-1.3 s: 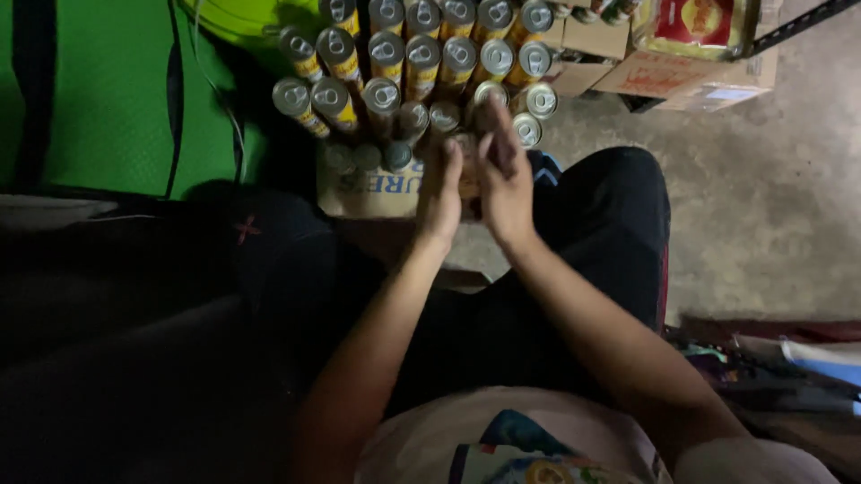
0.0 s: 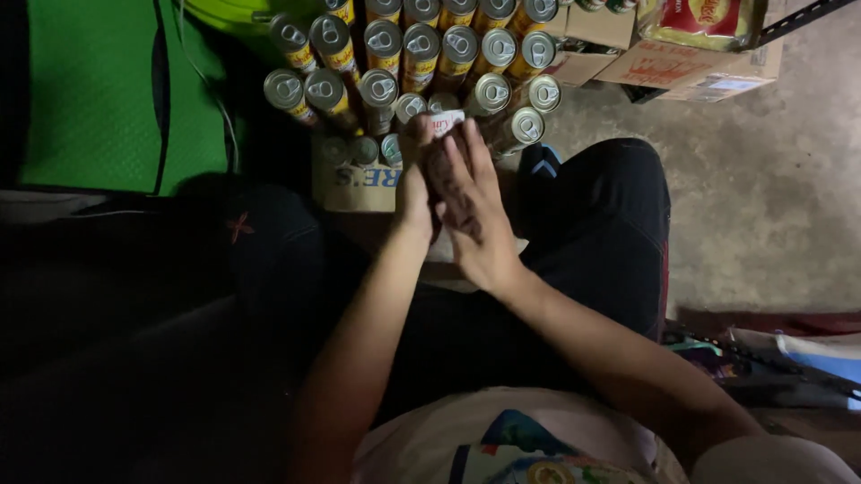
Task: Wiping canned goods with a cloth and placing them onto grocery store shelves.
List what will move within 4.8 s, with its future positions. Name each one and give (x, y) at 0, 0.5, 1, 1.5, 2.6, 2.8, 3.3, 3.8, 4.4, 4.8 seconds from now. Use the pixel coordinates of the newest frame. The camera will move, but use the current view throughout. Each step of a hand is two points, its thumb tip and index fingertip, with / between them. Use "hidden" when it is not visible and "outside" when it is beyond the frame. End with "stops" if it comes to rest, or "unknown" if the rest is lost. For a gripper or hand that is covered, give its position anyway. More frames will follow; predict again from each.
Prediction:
small white and yellow can: (443, 140) (445, 140) (437, 142) (440, 143) (439, 149) (437, 152) (419, 135) (428, 131) (437, 118) (436, 122)
dark brown cloth: (451, 186) (453, 188) (446, 194) (450, 188) (460, 176) (453, 172) (455, 178) (484, 166) (478, 175) (491, 172)
left hand: (423, 133)/(437, 120) (424, 129)/(442, 123) (426, 137)/(440, 129) (428, 130)/(448, 125) (428, 140)/(435, 126) (419, 144)/(427, 129) (397, 117)/(420, 115) (417, 122)/(428, 107) (421, 118)/(450, 108) (434, 124)/(436, 99)
right hand: (451, 201)/(456, 136) (445, 200)/(452, 140) (442, 210)/(448, 147) (442, 202)/(450, 139) (446, 194)/(465, 129) (444, 185)/(454, 118) (448, 191)/(453, 148) (472, 160)/(484, 130) (468, 162)/(469, 145) (470, 176)/(480, 147)

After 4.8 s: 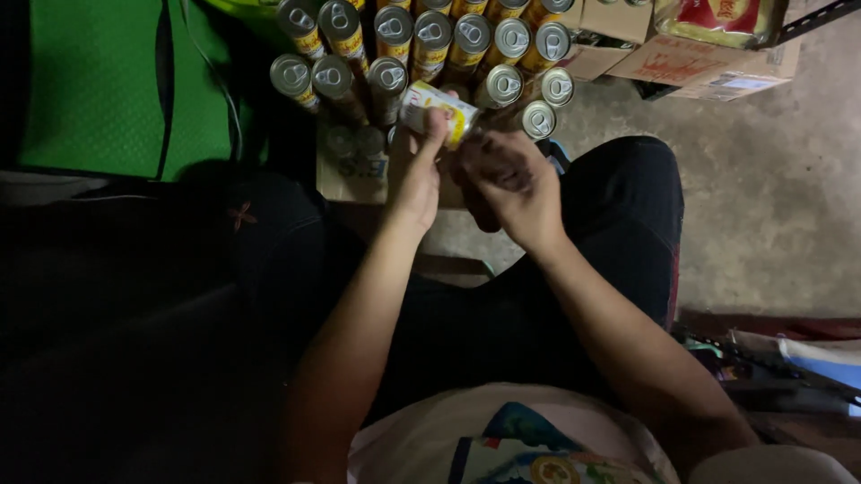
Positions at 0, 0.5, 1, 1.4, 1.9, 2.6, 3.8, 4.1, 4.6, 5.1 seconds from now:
small white and yellow can: (439, 116) (440, 124) (439, 128) (430, 117) (444, 125) (442, 134) (438, 132) (434, 128) (432, 127) (441, 115)
dark brown cloth: (494, 168) (501, 156) (494, 167) (487, 181) (514, 157) (494, 173) (496, 149) (500, 155) (500, 154) (506, 179)
left hand: (437, 118)/(438, 93) (431, 120)/(438, 111) (436, 123)/(437, 108) (439, 123)/(416, 90) (459, 152)/(451, 93) (438, 159)/(459, 105) (448, 155)/(447, 102) (445, 150)/(452, 100) (448, 149)/(451, 97) (470, 131)/(431, 86)
right hand: (473, 172)/(483, 142) (477, 154)/(491, 135) (475, 153)/(485, 137) (483, 148)/(481, 136) (499, 163)/(503, 118) (480, 172)/(474, 137) (483, 133)/(492, 106) (483, 142)/(495, 111) (483, 142)/(486, 114) (493, 152)/(496, 139)

